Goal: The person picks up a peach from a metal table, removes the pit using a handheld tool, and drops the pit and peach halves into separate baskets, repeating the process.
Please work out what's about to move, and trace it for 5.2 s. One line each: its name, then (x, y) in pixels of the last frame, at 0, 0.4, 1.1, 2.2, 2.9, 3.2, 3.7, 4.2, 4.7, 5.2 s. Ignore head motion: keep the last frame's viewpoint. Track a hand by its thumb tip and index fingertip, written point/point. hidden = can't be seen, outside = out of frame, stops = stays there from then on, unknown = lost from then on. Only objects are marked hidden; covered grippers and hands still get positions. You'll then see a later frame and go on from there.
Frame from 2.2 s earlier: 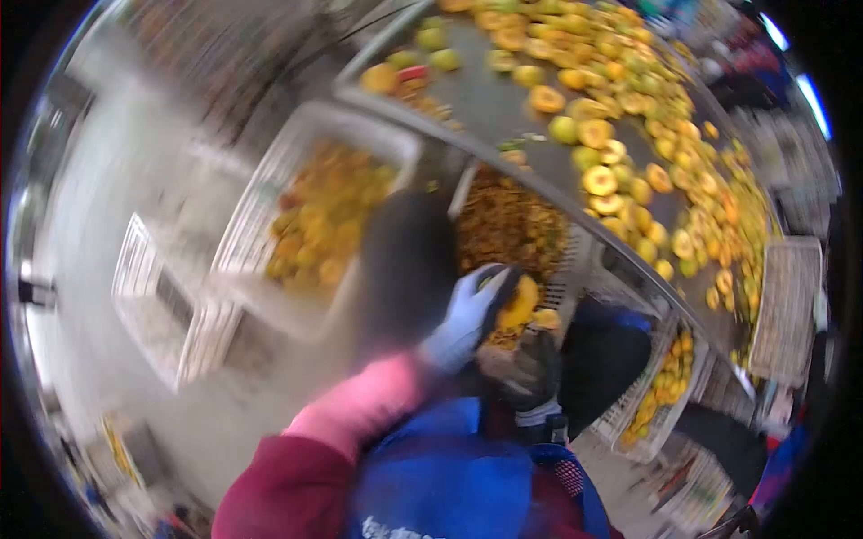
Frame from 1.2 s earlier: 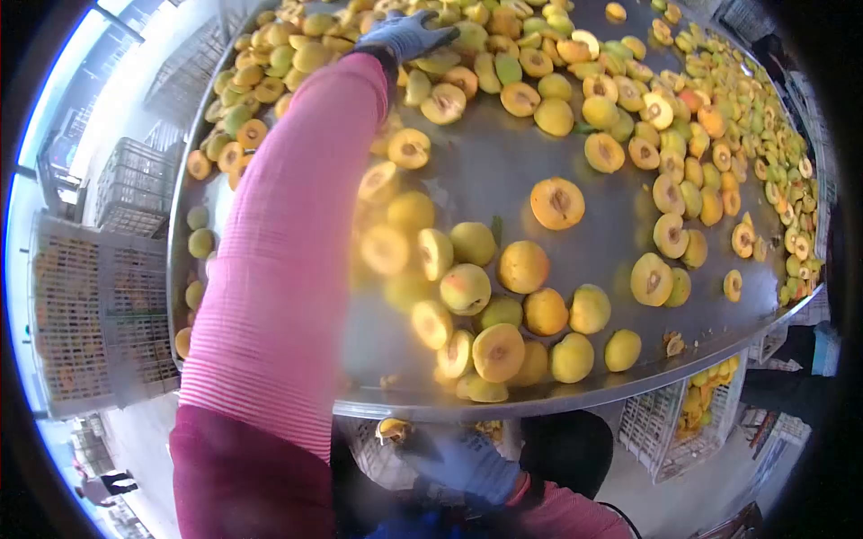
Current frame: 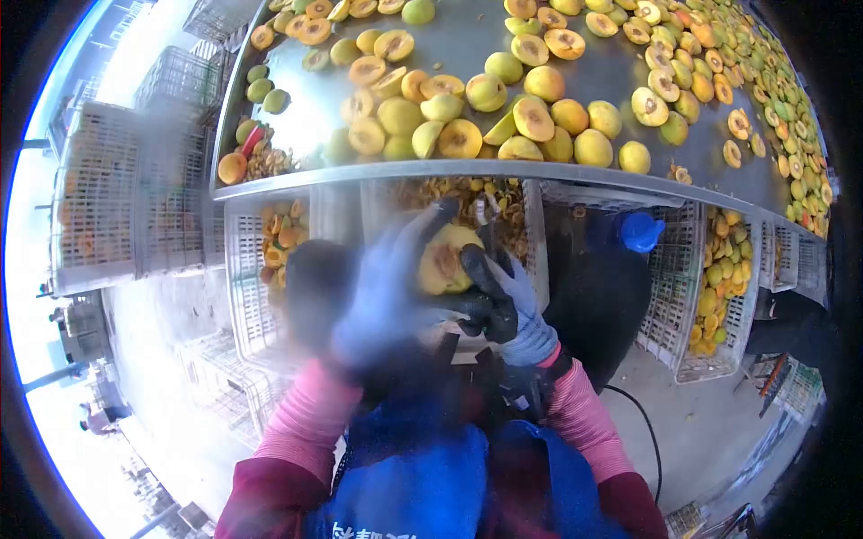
metal pitting tool: (485, 222) (481, 242) (435, 337) (432, 357) (456, 315) (440, 296) (459, 234) (452, 258) (439, 315) (443, 330)
yellow-green peach half: (446, 260) (425, 284) (428, 310) (424, 327) (281, 265) hidden hidden hidden hidden hidden
yellow peach half: (365, 135) (365, 135) (365, 135) (365, 135) (365, 135) (365, 134) (397, 234) (419, 261) (429, 281) (441, 292)
left hand: (464, 298)/(435, 201) (400, 265)/(418, 265) (406, 306)/(416, 292) (424, 315)/(420, 295) (278, 262)/(276, 249) (363, 150)/(343, 122) (414, 242)/(410, 213) (409, 255)/(417, 241) (421, 279)/(416, 261) (443, 287)/(452, 286)
right hand: (481, 252)/(466, 238) (452, 287)/(453, 265) (429, 351)/(427, 340) (444, 340)/(438, 377) (469, 315)/(454, 344) (449, 300)/(437, 334) (443, 261)/(441, 250) (443, 288)/(443, 271) (435, 326)/(439, 309) (452, 318)/(448, 352)

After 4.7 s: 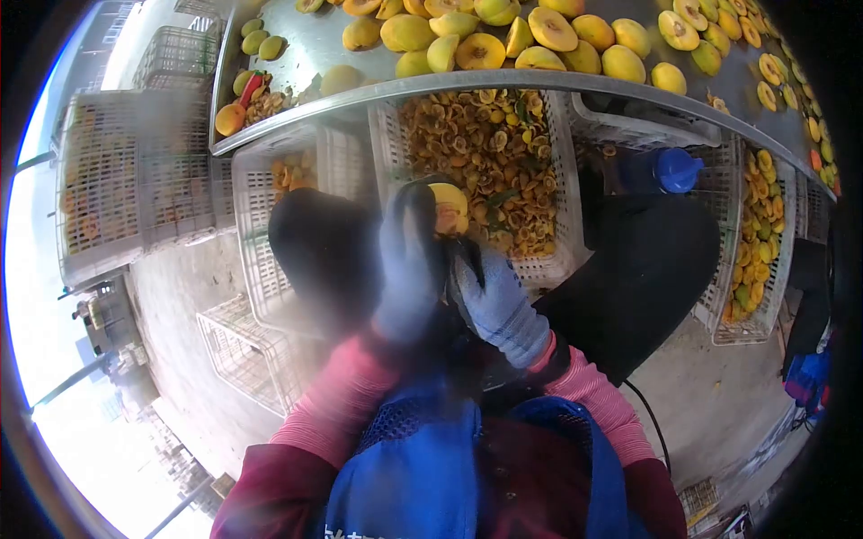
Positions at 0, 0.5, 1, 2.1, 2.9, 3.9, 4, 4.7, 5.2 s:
metal pitting tool: (456, 245) (461, 262) (442, 254) (481, 192) (473, 220) (485, 240) (482, 250) (477, 234) (477, 189)
yellow peach half: (445, 210) (459, 224) (421, 245) hidden hidden hidden hidden hidden hidden
yellow-green peach half: (340, 80) (340, 80) (340, 80) (457, 165) (467, 201) (471, 208) (472, 212) hidden hidden
left hand: (431, 200)/(426, 181) (459, 208)/(470, 209) (412, 222)/(418, 208) (433, 146)/(462, 130) (476, 225)/(455, 166) (493, 209)/(501, 188) (494, 214)/(504, 191) (272, 167)/(260, 152) (375, 39)/(378, 16)
right hand: (451, 258)/(456, 238) (472, 248)/(467, 288) (460, 253)/(446, 298) (480, 226)/(481, 195) (484, 257)/(471, 233) (492, 252)/(473, 285) (492, 253)/(483, 290) (489, 234)/(477, 263) (487, 208)/(462, 232)

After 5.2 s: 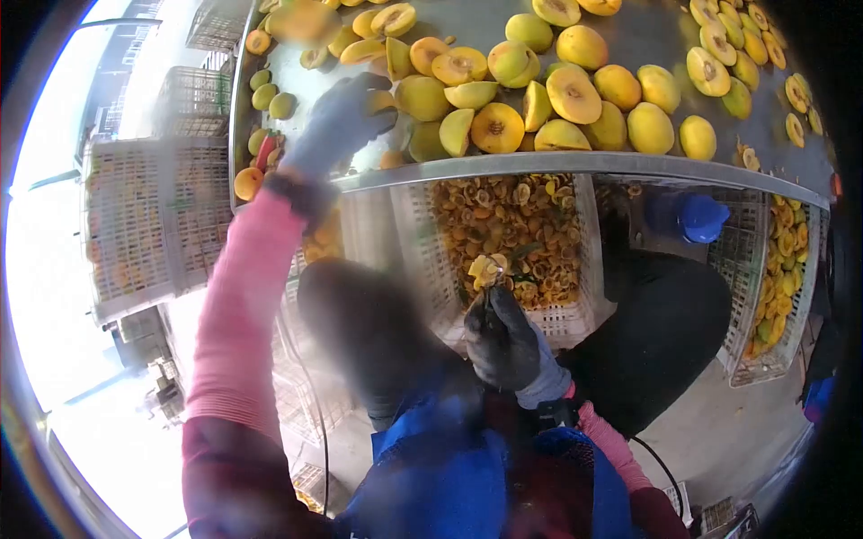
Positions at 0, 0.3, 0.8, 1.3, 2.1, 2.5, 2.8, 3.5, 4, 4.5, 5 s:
metal pitting tool: (495, 279) (482, 263) (495, 332) hidden hidden (550, 287) (543, 275) (587, 300) (543, 307) (509, 338) (501, 358)
yellow peach half: (382, 102) (426, 238) (487, 302) (421, 316) hidden hidden hidden hidden hidden hidden hidden
bunch of peach halves: (614, 110) (614, 110) (614, 110) (614, 110) (609, 84) (491, 61) (410, 65) (381, 100) stops
yellow peach half: hidden hidden hidden hidden hidden hidden hidden (541, 123) (497, 314) (505, 325) (501, 352)
left hand: (383, 114)/(384, 84) (440, 250)/(425, 200) (492, 296)/(484, 259) (399, 310)/(394, 284) (744, 141)/(753, 90) (642, 137)/(656, 88) (512, 131)/(529, 77) (551, 142)/(543, 87) (489, 317)/(493, 283) (500, 330)/(490, 312) (497, 349)/(506, 325)
right hand: (503, 299)/(480, 322) (482, 278)/(465, 289) (477, 354)/(483, 330) (520, 327)/(520, 378) (518, 281)/(496, 274) (553, 298)/(526, 290) (543, 285)/(531, 267) (566, 354)/(527, 347) (528, 348)/(529, 322) (509, 369)/(528, 339) (501, 380)/(501, 359)

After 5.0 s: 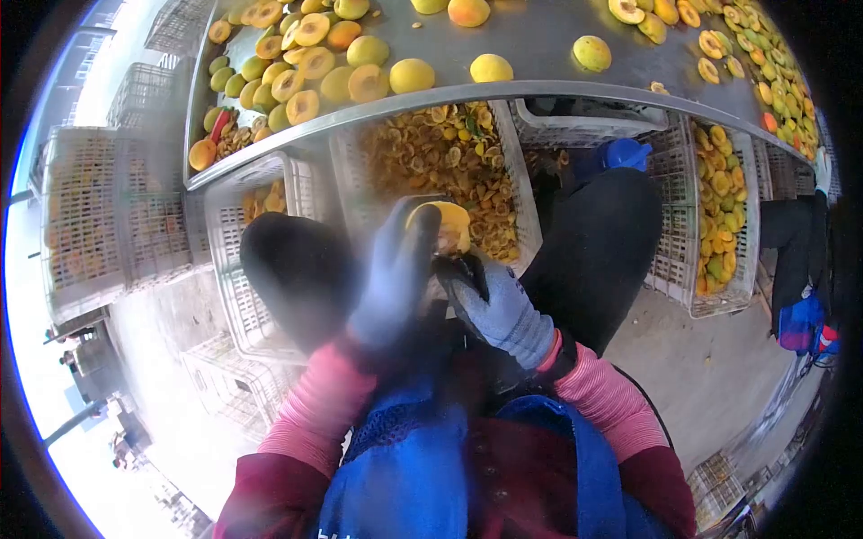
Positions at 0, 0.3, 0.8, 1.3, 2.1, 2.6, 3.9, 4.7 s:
metal pitting tool: (446, 259) (446, 255) (445, 270) (425, 279) (449, 215) (473, 167) (447, 252) (444, 268)
yellow peach half: (442, 228) (443, 230) (444, 232) (428, 244) hidden hidden hidden hidden
yellow peach half: (411, 75) (411, 75) (411, 75) (411, 75) (419, 69) (418, 161) (429, 229) (440, 236)
left hand: (438, 218)/(444, 205) (433, 219)/(445, 203) (442, 220)/(454, 213) (404, 230)/(425, 228) (432, 77)/(399, 66) (422, 155)/(424, 130) (437, 227)/(443, 212) (444, 231)/(448, 210)
right hand: (450, 280)/(446, 264) (451, 262)/(437, 296) (462, 256)/(460, 293) (441, 266)/(440, 303) (455, 224)/(444, 255) (483, 179)/(457, 204) (452, 259)/(447, 287) (455, 261)/(449, 296)

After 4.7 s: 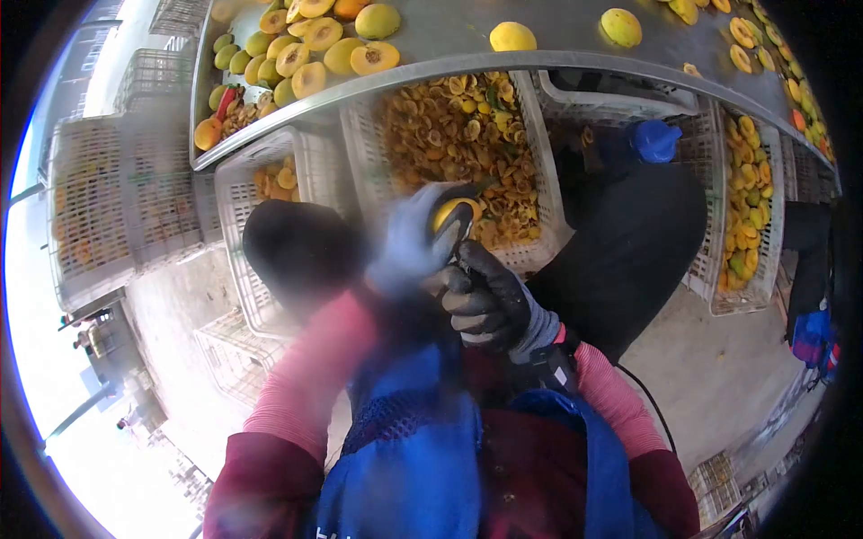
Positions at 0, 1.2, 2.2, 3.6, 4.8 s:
metal pitting tool: (458, 253) (453, 185) (484, 137) (451, 212) (457, 235)
yellow peach half: (374, 57) (385, 52) (425, 156) (442, 188) (449, 203)
left hand: (460, 213)/(464, 190) (393, 50)/(369, 33) (407, 148)/(410, 122) (434, 178)/(433, 152) (439, 184)/(448, 174)
right hand: (471, 246)/(463, 286) (454, 192)/(440, 235) (444, 175)/(445, 161) (455, 244)/(465, 212) (450, 251)/(448, 233)

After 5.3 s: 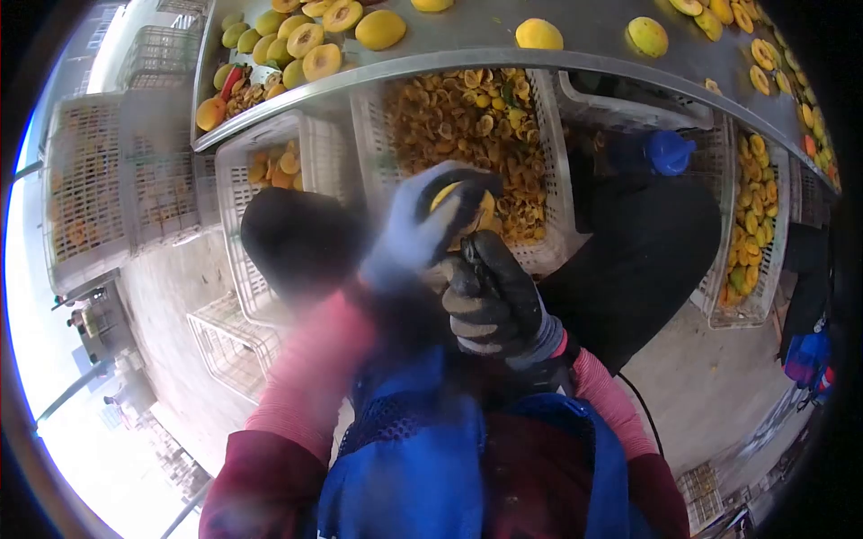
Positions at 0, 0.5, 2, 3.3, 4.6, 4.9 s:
metal pitting tool: (468, 245) (451, 261) (470, 160) (458, 224) (449, 192) (420, 143)
yellow peach half: (465, 209) (436, 212) hidden hidden hidden hidden
yellow peach half: (380, 28) (380, 28) (455, 119) (444, 185) hidden hidden
yellow peach half: (322, 62) (322, 62) (322, 62) (322, 62) (352, 46) (396, 124)
left hand: (469, 190)/(486, 187) (459, 217)/(467, 190) (443, 121)/(452, 90) (462, 183)/(469, 159) (359, 45)/(342, 29) (401, 111)/(381, 95)
right hand: (484, 236)/(462, 280) (464, 244)/(467, 290) (470, 201)/(471, 175) (473, 221)/(449, 267) (468, 211)/(441, 241) (434, 166)/(424, 156)

